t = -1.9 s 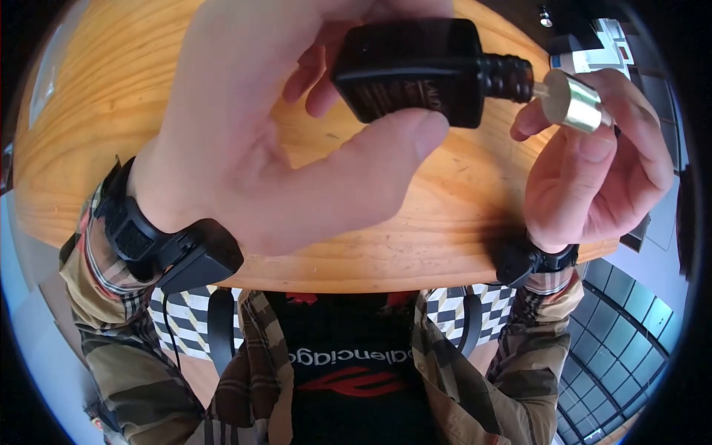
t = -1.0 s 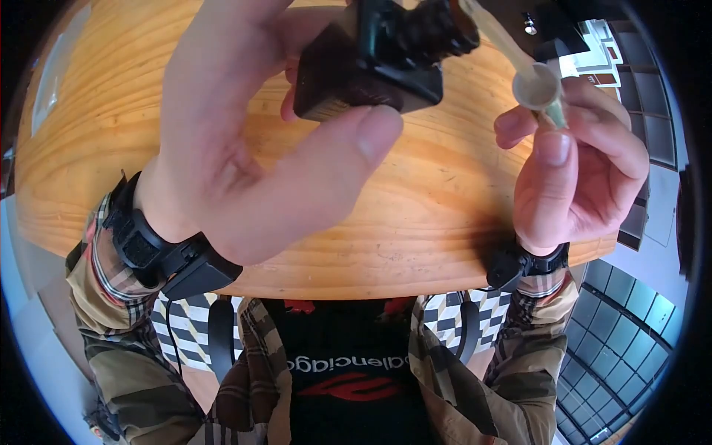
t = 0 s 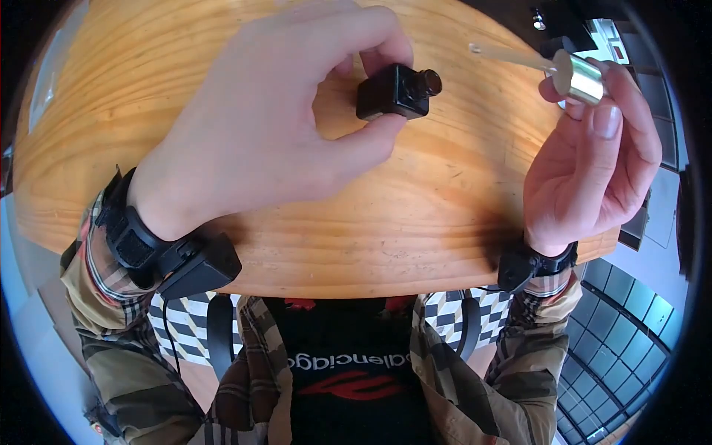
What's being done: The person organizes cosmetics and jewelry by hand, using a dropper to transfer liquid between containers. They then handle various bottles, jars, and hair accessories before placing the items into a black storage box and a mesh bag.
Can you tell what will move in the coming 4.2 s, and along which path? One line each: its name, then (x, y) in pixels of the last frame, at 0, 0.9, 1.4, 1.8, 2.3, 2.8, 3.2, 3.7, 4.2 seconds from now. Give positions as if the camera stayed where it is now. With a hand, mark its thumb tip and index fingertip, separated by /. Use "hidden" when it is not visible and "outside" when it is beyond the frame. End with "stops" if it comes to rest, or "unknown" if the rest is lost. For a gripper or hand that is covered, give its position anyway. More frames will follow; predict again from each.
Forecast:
dark square serum bottle: (395, 92) (401, 191) (402, 193) (401, 191) (401, 190) (400, 187) (400, 188) (400, 188) (402, 176)
gold dropper cap with glass pipette: (576, 77) (609, 183) (605, 189) (606, 191) (606, 186) (604, 191) (601, 196) (600, 194) (557, 187)
left hand: (371, 113)/(398, 58) (384, 247)/(406, 160) (365, 243)/(391, 156) (372, 245)/(391, 154) (385, 249)/(402, 161) (370, 235)/(392, 149) (366, 231)/(391, 150) (370, 238)/(392, 152) (380, 215)/(400, 140)
right hand: (630, 129)/(636, 80) (629, 222)/(642, 185) (613, 214)/(632, 206) (625, 210)/(646, 209) (629, 207)/(659, 223) (629, 207)/(654, 233) (623, 230)/(655, 246) (627, 253)/(654, 267) (633, 201)/(610, 145)

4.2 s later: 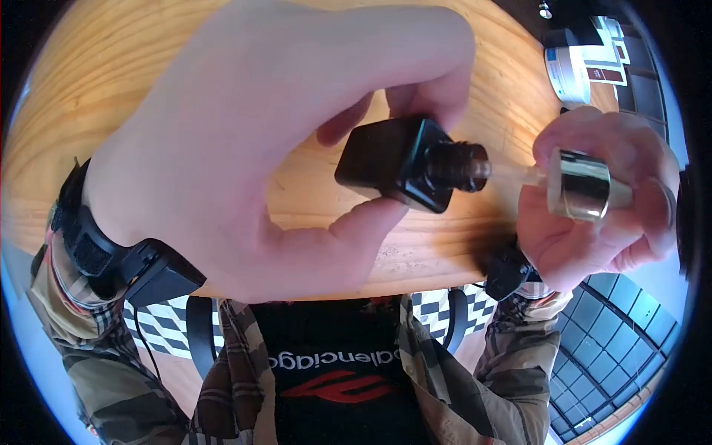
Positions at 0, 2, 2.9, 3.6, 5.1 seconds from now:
dark square serum bottle: (400, 162) hidden (386, 139) (386, 142) (401, 93)
gold dropper cap with glass pipette: (578, 185) (489, 147) (470, 142) (469, 147) (458, 78)
right hand: (657, 209)/(639, 145) (540, 183)/(529, 116) (529, 156)/(512, 119) (521, 169)/(515, 122) (501, 78)/(486, 42)

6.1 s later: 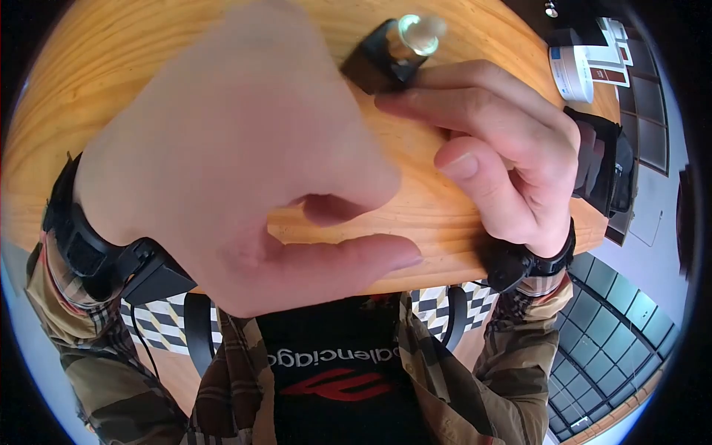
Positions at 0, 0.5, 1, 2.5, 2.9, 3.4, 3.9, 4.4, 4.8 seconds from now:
dark square serum bottle: (382, 60) (350, 22) (345, 10) hidden outside stops
gold dropper cap with glass pipette: (412, 37) (360, 10) hidden hidden hidden outside stops
black drawer with knob and picture card: (551, 16) (551, 16) (551, 16) (551, 16) (551, 16) (551, 16) (551, 16) outside outside
left hand: (354, 234)/(306, 218) (356, 252)/(375, 208) (370, 255)/(391, 209) (369, 43)/(321, 43) (355, 44)/(321, 50) (355, 29)/(321, 33) (350, 33)/(309, 41) stops
right hand: (444, 158)/(409, 109) (459, 119)/(422, 95) (466, 87)/(438, 89) (446, 103)/(443, 110) (484, 11)/outside (535, 24)/outside (528, 19)/outside (548, 16)/outside (566, 23)/(564, 7)

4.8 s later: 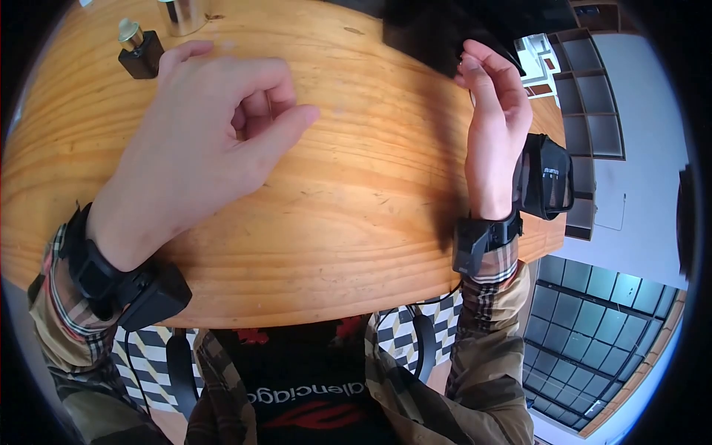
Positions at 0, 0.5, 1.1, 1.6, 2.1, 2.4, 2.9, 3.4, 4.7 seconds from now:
black drawer with knob and picture card: (436, 38) (430, 44) (442, 68) (443, 77) stops
right hand: (472, 62)/(473, 47) (455, 65)/(481, 31) (473, 64)/(474, 78) (530, 58)/(487, 78) (500, 67)/(472, 66) (495, 54)/(468, 53) (466, 76)/(461, 49) (432, 89)/(463, 62) (437, 103)/(463, 105)

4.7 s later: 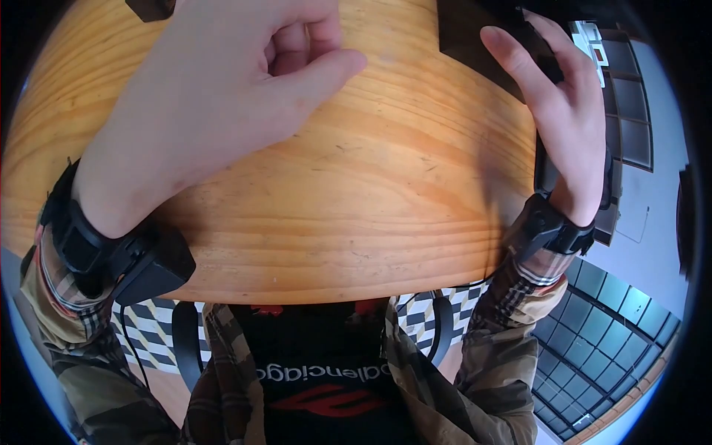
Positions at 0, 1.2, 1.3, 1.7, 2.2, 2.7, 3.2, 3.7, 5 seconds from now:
brown cream jar with gold lid: hidden hidden (560, 19) (381, 44) (365, 50) (377, 48) (377, 36) stops
left hand: (341, 61)/(304, 67) (326, 48)/(305, 46) (325, 51)/(305, 50) (320, 42)/outside (316, 65)/outside (341, 72)/outside (347, 66)/outside (334, 69)/outside (330, 72)/(361, 1)
right hand: (494, 37)/(520, 49) (535, 9)/outside (535, 20)/outside (417, 116)/(424, 84) (409, 95)/(409, 60) (410, 91)/(421, 6) (426, 66)/(441, 2) (569, 10)/(559, 20) (567, 13)/(548, 61)

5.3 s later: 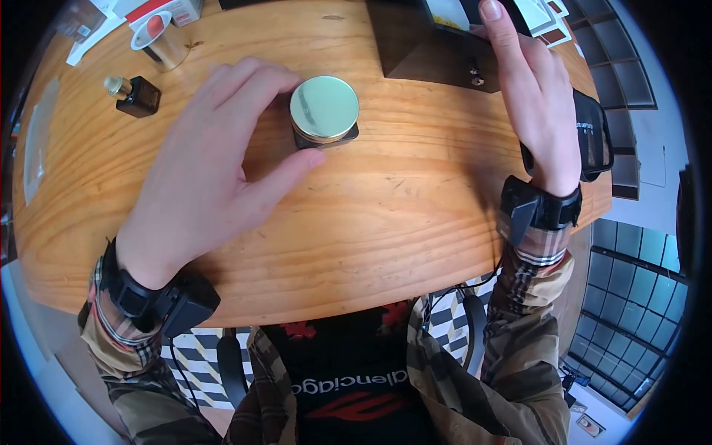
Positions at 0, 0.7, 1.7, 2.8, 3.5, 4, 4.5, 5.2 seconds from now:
black drawer with knob and picture card: (447, 46) (447, 46) outside outside outside hidden hidden hidden
black drawer with knob and cosmetics: (250, 2) hidden hidden hidden (278, 15) (280, 28) (280, 40) (281, 29)
right hand: outside/(488, 44) (490, 41)/(495, 72) (399, 63)/outside (353, 13)/outside (361, 3)/outside outside outside outside

